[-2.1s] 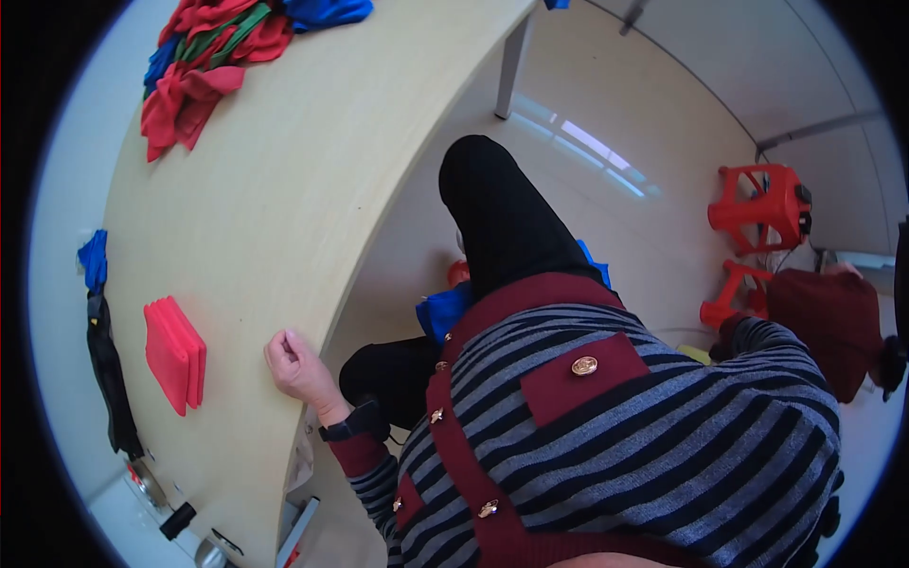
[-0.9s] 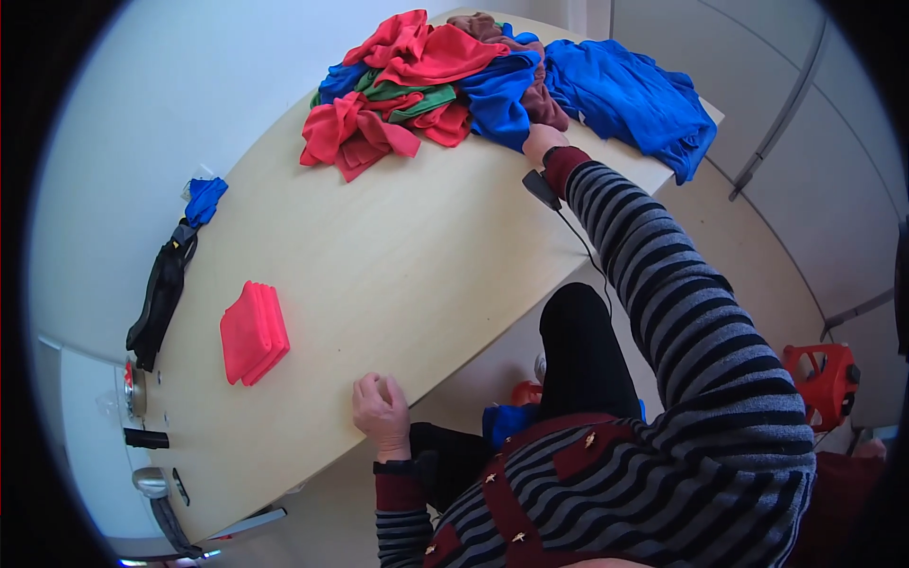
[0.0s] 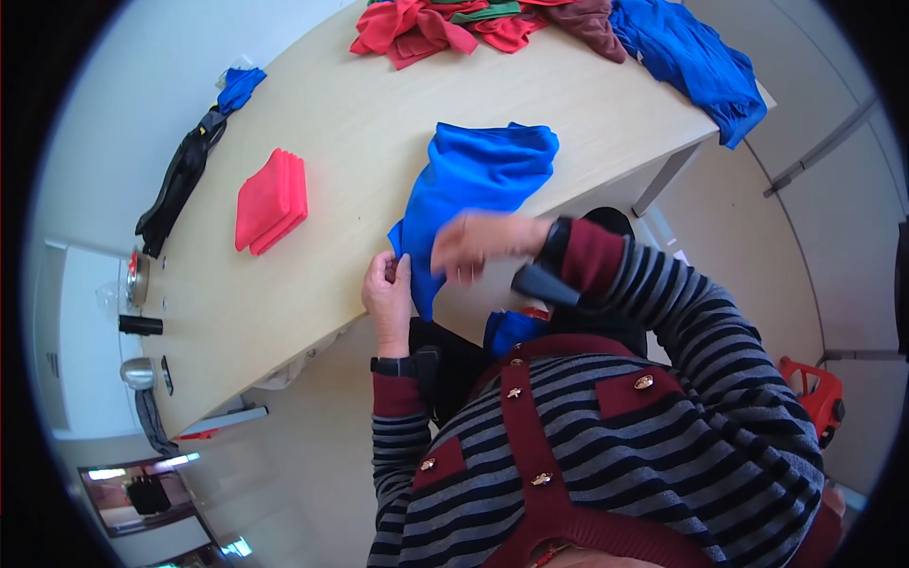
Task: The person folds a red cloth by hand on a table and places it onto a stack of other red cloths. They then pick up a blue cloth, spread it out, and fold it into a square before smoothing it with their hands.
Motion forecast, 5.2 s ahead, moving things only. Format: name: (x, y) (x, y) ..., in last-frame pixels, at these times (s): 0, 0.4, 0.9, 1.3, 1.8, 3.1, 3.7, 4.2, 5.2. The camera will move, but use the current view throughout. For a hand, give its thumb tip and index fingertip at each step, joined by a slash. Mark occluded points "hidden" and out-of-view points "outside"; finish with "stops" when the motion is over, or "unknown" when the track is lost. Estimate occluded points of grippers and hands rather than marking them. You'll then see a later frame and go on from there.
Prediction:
blue cloth: (469, 177) (447, 214) (407, 127) (405, 143) (415, 159) (474, 166) (468, 170) (468, 204) (451, 215)
left hand: (401, 254)/(396, 257) (402, 229)/(399, 242) (280, 174)/(292, 173) (298, 195)/(308, 200) (334, 246)/(330, 252) (473, 110)/(471, 100) (456, 129)/(451, 126) (458, 129)/(453, 125) (405, 123)/(403, 119)
right hand: (434, 262)/(441, 270) (441, 133)/(451, 126) outside (566, 111)/(559, 113) (532, 221)/(526, 222) (535, 119)/(534, 113) (532, 114)/(530, 106) (476, 126)/(459, 93) (480, 157)/(455, 126)

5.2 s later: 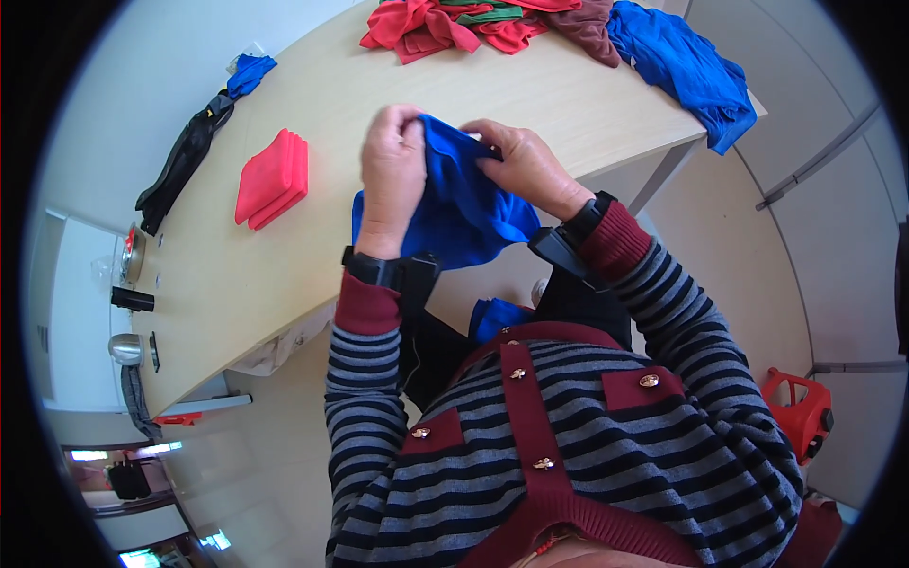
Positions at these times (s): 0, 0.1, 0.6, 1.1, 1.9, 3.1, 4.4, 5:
blue cloth: (454, 199) (442, 190) (437, 157) (438, 121) (443, 122) (426, 70) (477, 136) (496, 140)
left hand: (416, 119)/(415, 116) (371, 100)/(372, 97) (254, 108)/(260, 100) (246, 108)/(250, 98) (264, 106)/(268, 93) (274, 81)/(275, 74) (511, 197)/(514, 190) (372, 196)/(372, 186)
right hand: (481, 155)/(460, 125) (504, 171)/(487, 147) (571, 93)/(556, 92) (564, 14)/(558, 23) outside outside (521, 206)/(503, 188) (570, 186)/(562, 182)

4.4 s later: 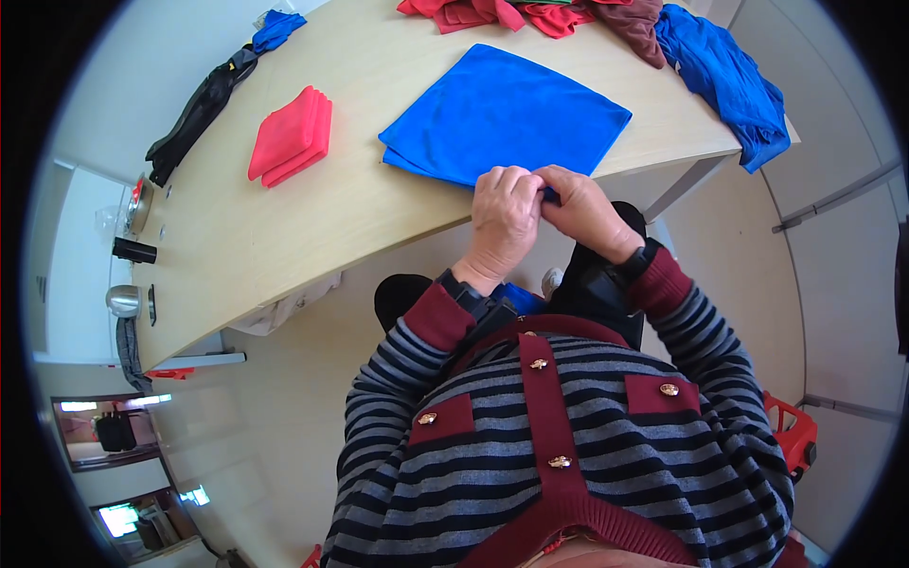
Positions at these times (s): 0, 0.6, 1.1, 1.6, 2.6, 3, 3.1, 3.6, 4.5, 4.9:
blue cloth: (504, 121) (524, 128) (526, 136) (527, 148) (526, 131) (498, 152) (509, 165) (506, 96) (487, 130) (469, 125)
left hand: (534, 193)/(538, 186) (384, 171)/(385, 160) (408, 172)/(398, 176) (397, 186)/(396, 186) (391, 176)/(389, 168) (324, 109)/(329, 98) (320, 112)/(325, 104) (333, 80)/(330, 73) (421, 212)/(420, 207) (439, 163)/(436, 165)
right hand: (542, 204)/(526, 181) (597, 189)/(590, 183) (601, 210)/(593, 201) (600, 215)/(590, 202) (633, 154)/(621, 143) (687, 75)/(674, 61) (677, 70)/(664, 57) (637, 51)/(631, 43) (599, 162)/(590, 154) (483, 152)/(470, 132)

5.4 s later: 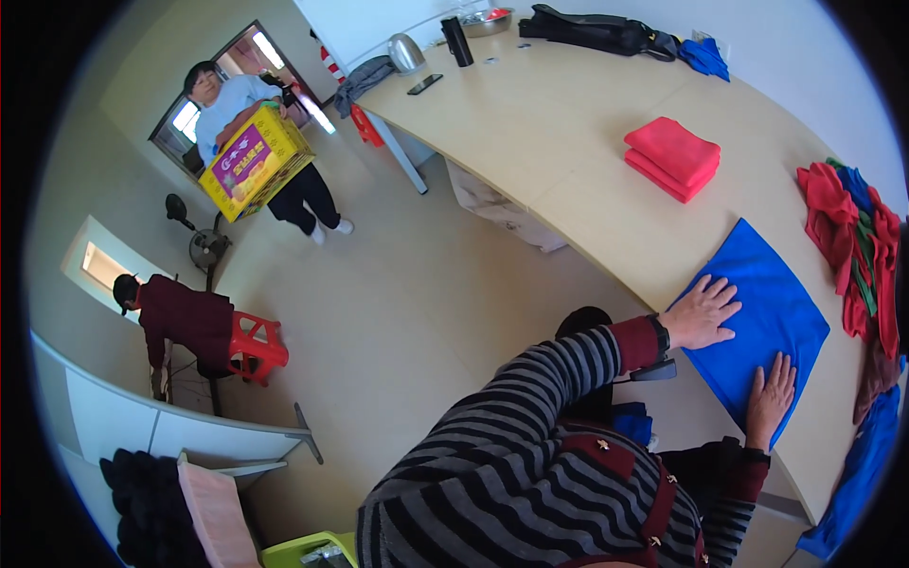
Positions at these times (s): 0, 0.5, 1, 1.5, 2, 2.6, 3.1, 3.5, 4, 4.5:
left hand: (731, 339)/(738, 303) (728, 344)/(736, 308) (655, 543)/(685, 520) outside outside/(710, 553) outside unknown
right hand: (762, 373)/(782, 354) (795, 386)/(811, 370) (732, 513)/(768, 497) unknown

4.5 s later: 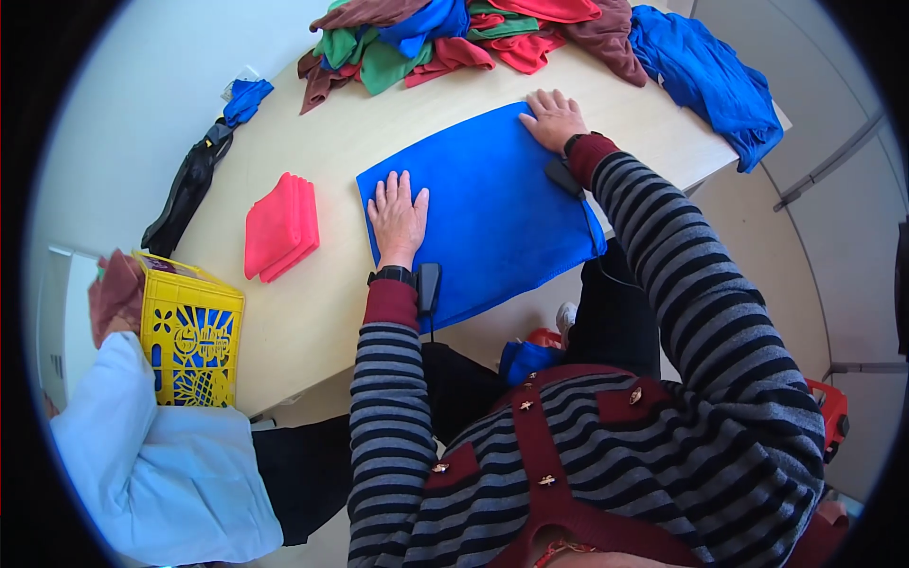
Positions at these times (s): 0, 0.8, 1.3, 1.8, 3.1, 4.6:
left hand: (424, 191)/(401, 172) (450, 248)/(425, 220) (446, 245)/(422, 220) (446, 247)/(420, 222) (441, 252)/(416, 226) (441, 256)/(415, 231)
right hand: (518, 117)/(527, 95) (482, 232)/(477, 196) (498, 213)/(497, 179) unknown

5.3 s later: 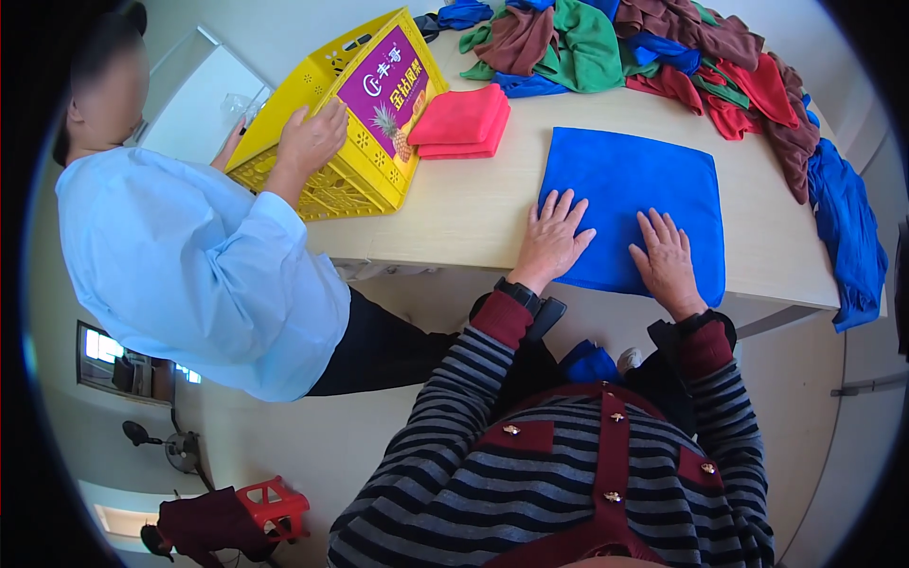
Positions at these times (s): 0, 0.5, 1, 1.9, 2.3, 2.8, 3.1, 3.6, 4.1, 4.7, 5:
left hand: (592, 232)/(582, 200) (574, 224)/(567, 194) (335, 112)/(319, 111) (328, 101)/(317, 104) (604, 226)/(601, 201) (583, 231)/(576, 200) (612, 186)/(608, 157) (600, 150)/(585, 128) (565, 149)/(544, 132) (581, 216)/(571, 187) (587, 228)/(581, 201)
right hand: (638, 246)/(647, 213) (649, 248)/(658, 220) (646, 249)/(656, 220) (642, 236)/(650, 207) (607, 231)/(616, 200) (708, 234)/(721, 211) (673, 187)/(684, 168) (673, 153)/(690, 141) (685, 163)/(704, 148) (653, 233)/(668, 205) (731, 272)/(743, 255)

